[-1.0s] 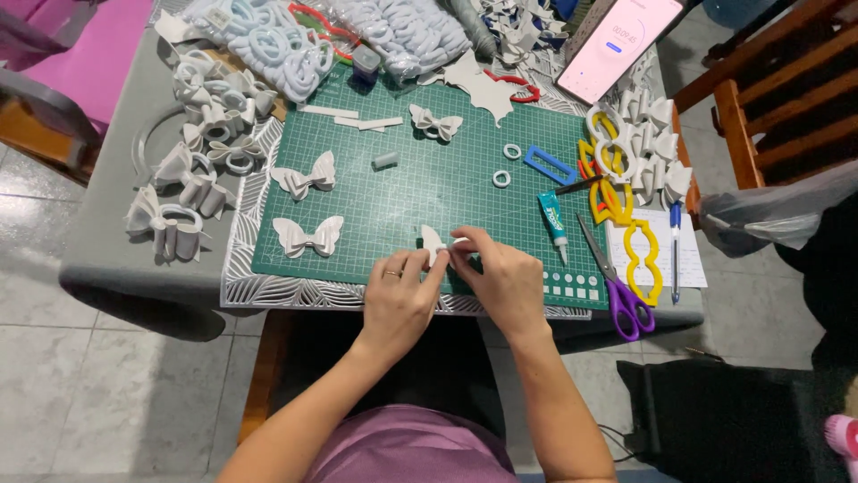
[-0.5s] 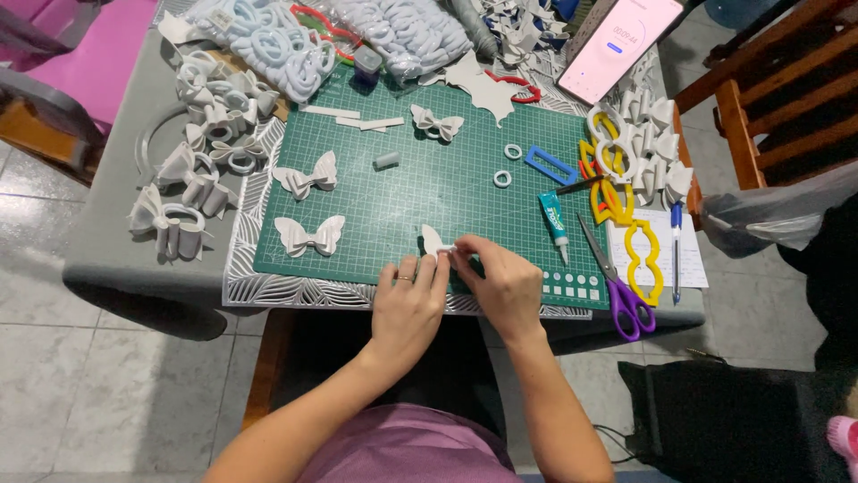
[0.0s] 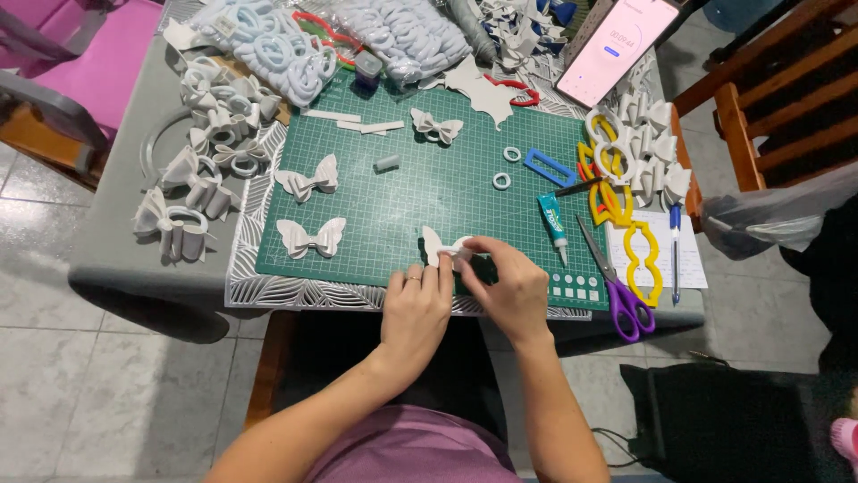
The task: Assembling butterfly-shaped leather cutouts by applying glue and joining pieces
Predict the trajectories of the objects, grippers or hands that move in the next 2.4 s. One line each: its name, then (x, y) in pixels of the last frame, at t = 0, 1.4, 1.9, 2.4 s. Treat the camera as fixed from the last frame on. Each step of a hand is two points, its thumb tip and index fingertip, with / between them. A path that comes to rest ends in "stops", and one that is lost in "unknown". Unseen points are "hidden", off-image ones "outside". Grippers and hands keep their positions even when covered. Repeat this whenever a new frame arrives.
right hand: (462, 255)/(466, 244) (483, 247)/(483, 248) (476, 222)/(477, 224) (388, 126)/(387, 111)

